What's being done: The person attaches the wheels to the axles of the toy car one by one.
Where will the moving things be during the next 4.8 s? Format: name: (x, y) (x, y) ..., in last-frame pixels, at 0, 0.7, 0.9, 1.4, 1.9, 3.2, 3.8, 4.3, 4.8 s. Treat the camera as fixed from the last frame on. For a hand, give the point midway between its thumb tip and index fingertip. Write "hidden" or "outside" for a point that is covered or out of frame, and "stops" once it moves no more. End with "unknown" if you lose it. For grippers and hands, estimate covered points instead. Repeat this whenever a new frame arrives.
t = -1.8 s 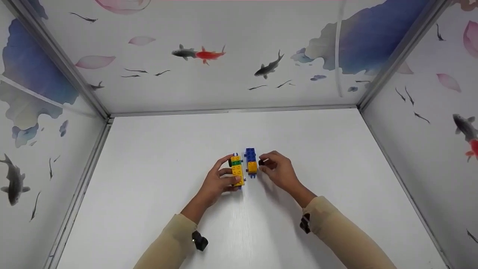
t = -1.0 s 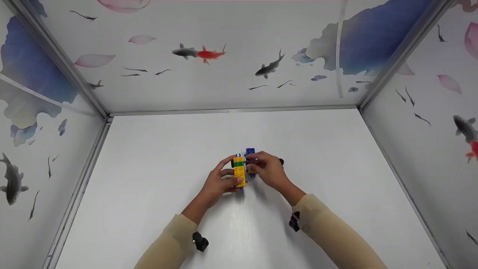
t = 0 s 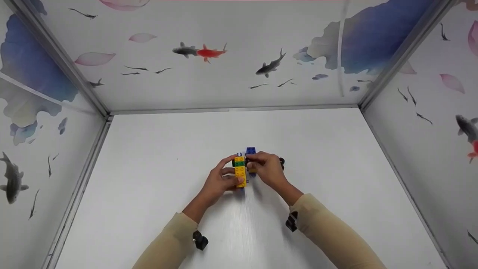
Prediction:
right hand: (250, 160) (251, 162) (252, 162) (251, 162) (250, 162) (283, 163) (289, 167) (291, 170) (283, 166)

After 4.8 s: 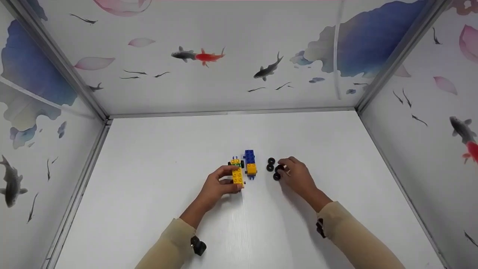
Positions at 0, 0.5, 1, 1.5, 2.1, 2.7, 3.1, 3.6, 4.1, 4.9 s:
black toy wheel: (281, 167) (264, 169) (252, 176) (247, 178) (247, 180) (246, 179) (245, 179) (245, 181) (245, 181) (241, 180)
right hand: (281, 168) (265, 172) (254, 178) (249, 180) (249, 181) (247, 180) (247, 181) (246, 182) (245, 184) (246, 180)

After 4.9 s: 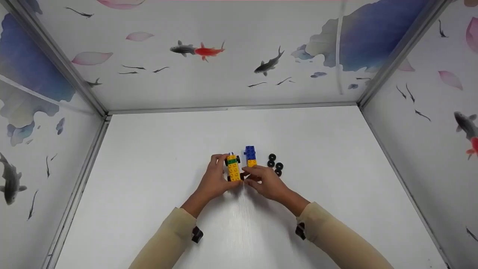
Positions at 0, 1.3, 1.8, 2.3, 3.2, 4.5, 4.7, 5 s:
yellow and green toy car: (233, 168) (215, 163) stops
black toy wheel: (238, 159) (220, 157) stops
black toy wheel: (242, 176) (222, 172) hidden hidden hidden hidden hidden hidden
left hand: (239, 168) (220, 163) (230, 157) (253, 157) (260, 164) (259, 167) (259, 167) (259, 171)
right hand: (247, 176) (267, 173) (275, 171) (281, 170) (286, 171) (284, 167) (281, 166) (277, 166)

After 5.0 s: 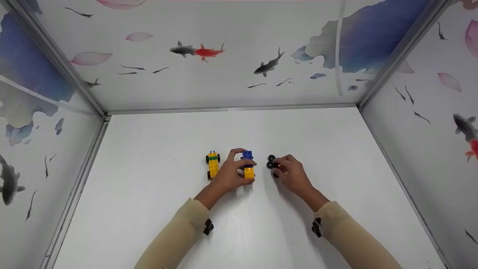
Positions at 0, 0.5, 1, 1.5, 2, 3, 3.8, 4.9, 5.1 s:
black toy wheel: (275, 164) (269, 163) (265, 160) (257, 159) (256, 159) (257, 160) (256, 160) (249, 160) (249, 160)
left hand: (259, 172) (260, 167) (257, 169) (252, 165) (254, 165) (253, 166) (255, 168) (252, 174) (252, 175)
right hand: (276, 167) (271, 164) (266, 162) (258, 162) (259, 160) (259, 161) (258, 162) (280, 166) (282, 166)

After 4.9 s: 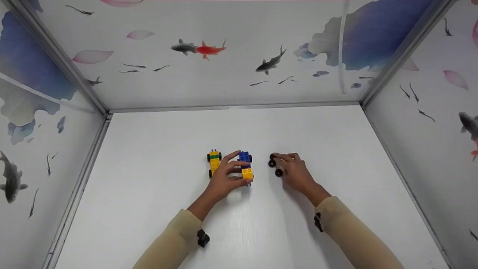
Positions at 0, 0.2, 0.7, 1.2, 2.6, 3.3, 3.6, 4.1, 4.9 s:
black toy wheel: (273, 156) (276, 157) (285, 164) (287, 166) (256, 172) (254, 172) (255, 172) (254, 173) (253, 176)
right hand: (282, 164) (283, 164) (289, 168) (287, 166) (257, 174) (255, 174) (255, 175) (255, 175) (255, 163)

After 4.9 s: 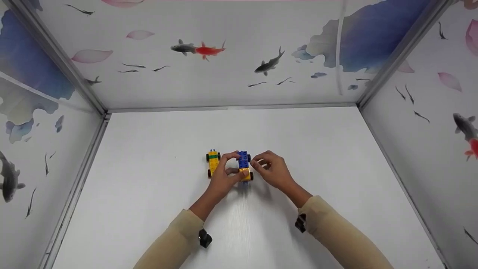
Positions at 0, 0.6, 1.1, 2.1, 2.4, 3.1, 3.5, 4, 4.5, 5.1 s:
black toy wheel: (249, 158) hidden hidden hidden (256, 169) (245, 181) (240, 180) (238, 179) (239, 179) hidden
black toy wheel: (252, 176) (254, 180) (256, 181) (245, 180) (241, 179) (230, 165) (236, 160) (238, 160) hidden hidden
left hand: (249, 164) (250, 163) (252, 164) (246, 161) (244, 160) (243, 156) (244, 153) (250, 159) stops
right hand: (254, 163) (249, 154) (250, 157) (253, 158) (254, 161) (253, 178) (250, 183) stops

